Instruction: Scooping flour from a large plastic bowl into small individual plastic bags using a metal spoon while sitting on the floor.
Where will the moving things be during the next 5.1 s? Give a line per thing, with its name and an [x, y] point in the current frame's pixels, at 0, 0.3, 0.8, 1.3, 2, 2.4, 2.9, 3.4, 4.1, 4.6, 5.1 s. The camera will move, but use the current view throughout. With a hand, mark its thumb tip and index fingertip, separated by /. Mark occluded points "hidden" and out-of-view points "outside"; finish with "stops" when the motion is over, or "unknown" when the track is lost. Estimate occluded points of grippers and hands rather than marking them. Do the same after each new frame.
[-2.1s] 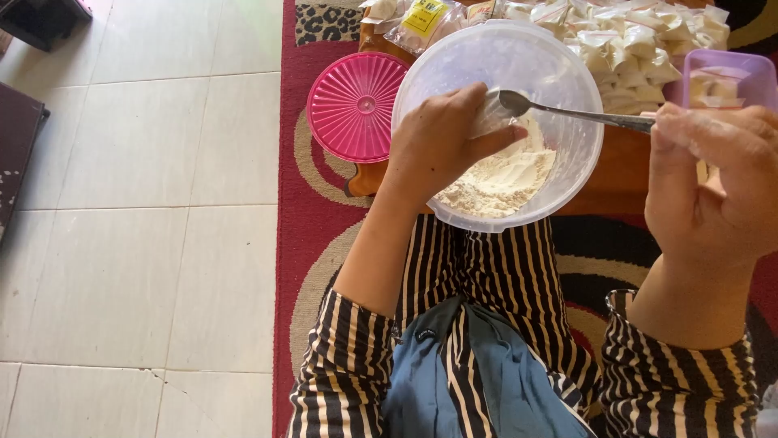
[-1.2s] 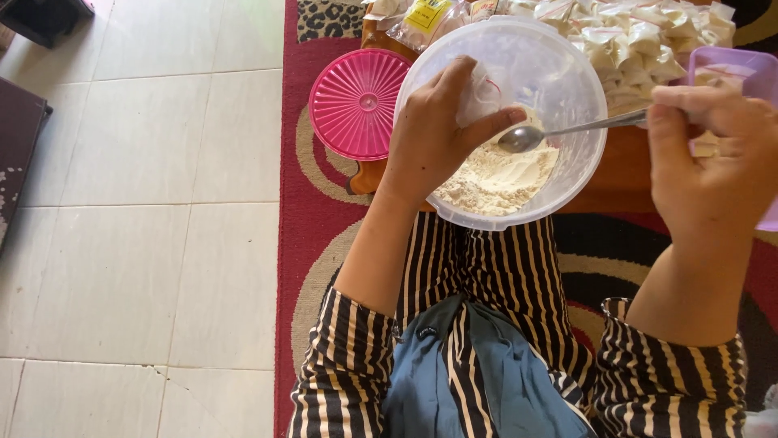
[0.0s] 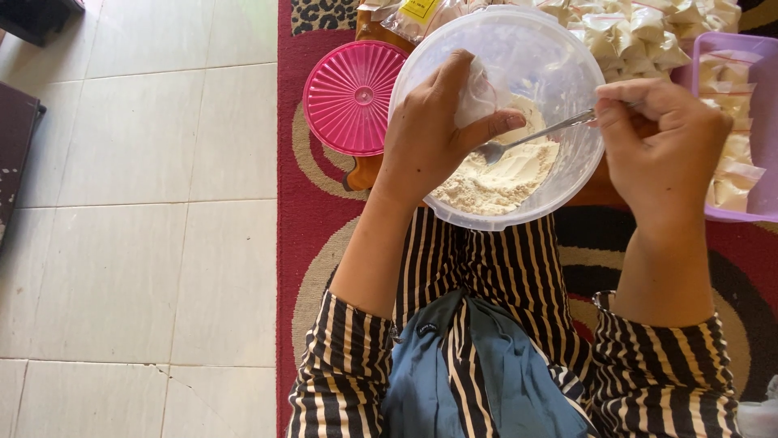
long metal spoon: [550, 130] [611, 104] [639, 72] [583, 108] [666, 67] [547, 135] [540, 138] [617, 108] [621, 96] [610, 101] [549, 132]
small clear plastic bag: [477, 97] [490, 103] [495, 113] [487, 107] [485, 94] [485, 99] [483, 102] [493, 108] [494, 116] [483, 98] [478, 91]
left hand: [521, 124]/[473, 64] [523, 135]/[480, 75] [527, 145]/[485, 98] [522, 135]/[483, 89] [521, 118]/[471, 54] [527, 131]/[477, 67] [528, 140]/[478, 69] [526, 134]/[488, 94] [525, 146]/[480, 118] [522, 119]/[479, 64] [520, 123]/[471, 57]
right hand: [603, 98]/[608, 86] [698, 67]/[705, 61] [757, 33]/[755, 25] [663, 106]/[681, 122] outside [584, 114]/[589, 100] [578, 119]/[586, 93] [680, 78]/[705, 55] [701, 78]/[731, 54] [729, 136]/[727, 147] [590, 107]/[595, 99]

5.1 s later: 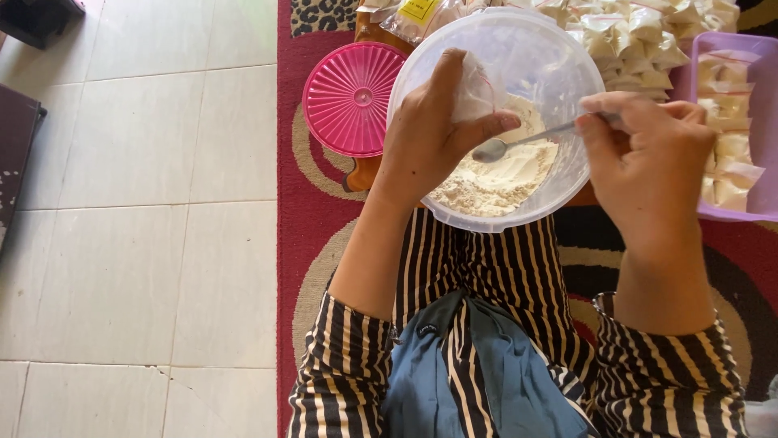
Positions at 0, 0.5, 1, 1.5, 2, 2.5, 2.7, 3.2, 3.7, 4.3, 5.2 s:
long metal spoon: [545, 134] [536, 132] [605, 107] [650, 69] [579, 117] [634, 95] [561, 131] [532, 127] [549, 123] [640, 61] [622, 98]
small clear plastic bag: [474, 94] [476, 98] [486, 102] [494, 116] [488, 115] [470, 98] [463, 94] [468, 97] [471, 98] [488, 111] [461, 90]
left hand: [515, 125]/[467, 61] [520, 136]/[476, 69] [518, 133]/[480, 82] [523, 148]/[482, 98] [519, 142]/[479, 108] [511, 114]/[473, 71] [504, 117]/[467, 79] [514, 133]/[471, 72] [516, 128]/[472, 70] [516, 136]/[476, 93] [501, 103]/[467, 70]
right hand: [584, 109]/[589, 102] [566, 116]/[569, 96] [668, 74]/[689, 59] outside/[761, 42] [662, 106]/[688, 94] [731, 98]/[721, 90] [610, 99]/[618, 90] [563, 108]/[569, 86] [599, 94]/[608, 77] outside/[750, 48] [737, 107]/[732, 94]

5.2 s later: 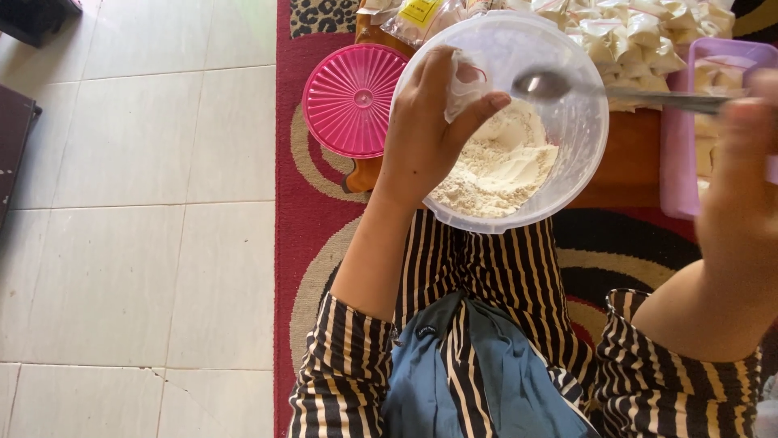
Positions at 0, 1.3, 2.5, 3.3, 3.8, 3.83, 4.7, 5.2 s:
long metal spoon: [626, 94] [640, 90] [605, 109] [539, 139] [606, 112] [618, 107] [600, 108] [566, 117]
small clear plastic bag: [464, 85] [491, 103] [479, 96] [480, 101] [488, 103] [490, 103] [489, 116] [481, 98]
left hand: [505, 99]/[470, 66] [515, 122]/[477, 85] [517, 118]/[475, 70] [523, 145]/[478, 77] [519, 133]/[484, 89] [518, 133]/[484, 92] [518, 139]/[480, 106] [510, 116]/[473, 62]
right hand: [742, 103]/[737, 89] [749, 63]/[755, 39] [680, 83]/[687, 76] [575, 116]/[580, 97] [674, 78]/[690, 61] [689, 73]/[704, 58] [687, 87]/[696, 74] [635, 134]/[658, 141]

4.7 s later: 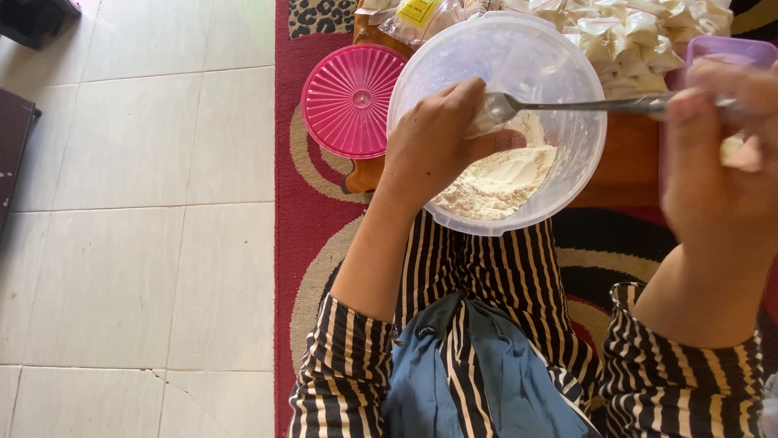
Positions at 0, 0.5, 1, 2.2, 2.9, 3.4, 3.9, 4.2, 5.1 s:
long metal spoon: [598, 106] [565, 114] [635, 85] [617, 109] [627, 74] [577, 114] [559, 129] [530, 135] [641, 72]
small clear plastic bag: [489, 114] [481, 96] [475, 101] [476, 94] [494, 112] [484, 104] [473, 95] [473, 93] [489, 103]
left hand: [518, 137]/[480, 105] [510, 114]/[473, 61] [518, 131]/[467, 60] [517, 120]/[476, 70] [525, 141]/[479, 116] [523, 136]/[479, 81] [510, 115]/[469, 60] [517, 120]/[469, 60] [513, 126]/[477, 98]
right hand: [683, 85]/[692, 72] [633, 131]/[655, 138] [751, 115]/[764, 86] [695, 82]/[711, 69] [766, 45]/[762, 12] [658, 124]/[683, 134] [606, 96]/[612, 96] [562, 114]/[566, 99] outside/[754, 44]

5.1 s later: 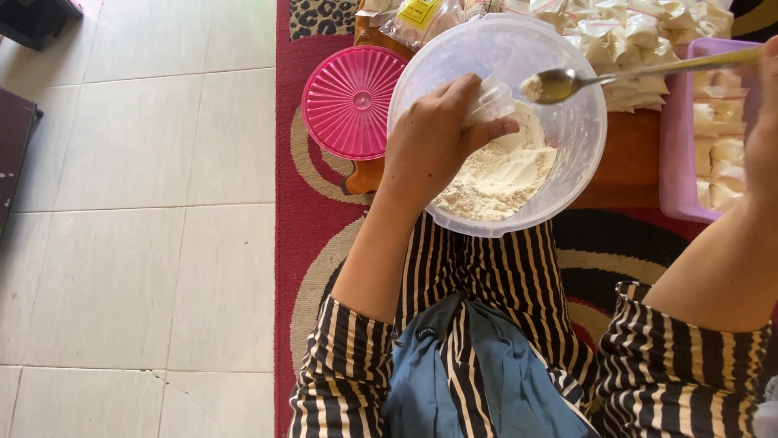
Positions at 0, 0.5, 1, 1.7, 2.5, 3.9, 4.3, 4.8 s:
long metal spoon: [642, 72] [587, 97] [620, 96] [533, 138] [644, 77] [639, 77] [528, 125] [522, 115]
small clear plastic bag: [490, 103] [485, 107] [475, 97] [483, 99] [494, 114] [476, 99] stops
left hand: [514, 126]/[478, 98] [517, 134]/[478, 87] [514, 119]/[469, 64] [521, 128]/[475, 68] [522, 140]/[480, 116] [511, 117]/[477, 80] [514, 121]/[474, 70] [518, 128]/[471, 65]
right hand: outside/[755, 43] [689, 87]/[708, 70] [670, 82]/[684, 72] [570, 112]/[574, 94] [776, 56]/[745, 52] [749, 124]/[763, 102] [556, 104]/[556, 102] [531, 102]/[535, 97]

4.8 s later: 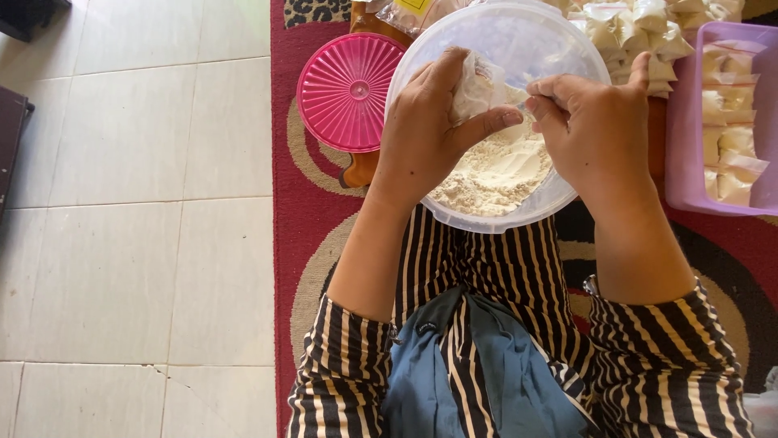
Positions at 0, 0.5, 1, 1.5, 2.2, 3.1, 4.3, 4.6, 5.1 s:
long metal spoon: [523, 106] [532, 103] [623, 82] [647, 56] [633, 73] [628, 99] [535, 107] [594, 96] [630, 76]
small clear plastic bag: [475, 90] [473, 89] [479, 94] [491, 104] [489, 107] [472, 92] [473, 94] [475, 91] [483, 102]
left hand: [519, 120]/[469, 54] [515, 119]/[467, 56] [512, 119]/[473, 75] [520, 135]/[475, 100] [524, 142]/[480, 84] [507, 115]/[470, 87] [512, 117]/[464, 60] [503, 104]/[467, 64] [514, 135]/[471, 70]
right hand: [532, 92]/[536, 87] [556, 81]/[558, 80] [733, 49]/[734, 38] outside/[760, 58] outside [755, 115]/[743, 100] [574, 82]/[576, 66] [670, 62]/[681, 56] [749, 47]/[749, 39]

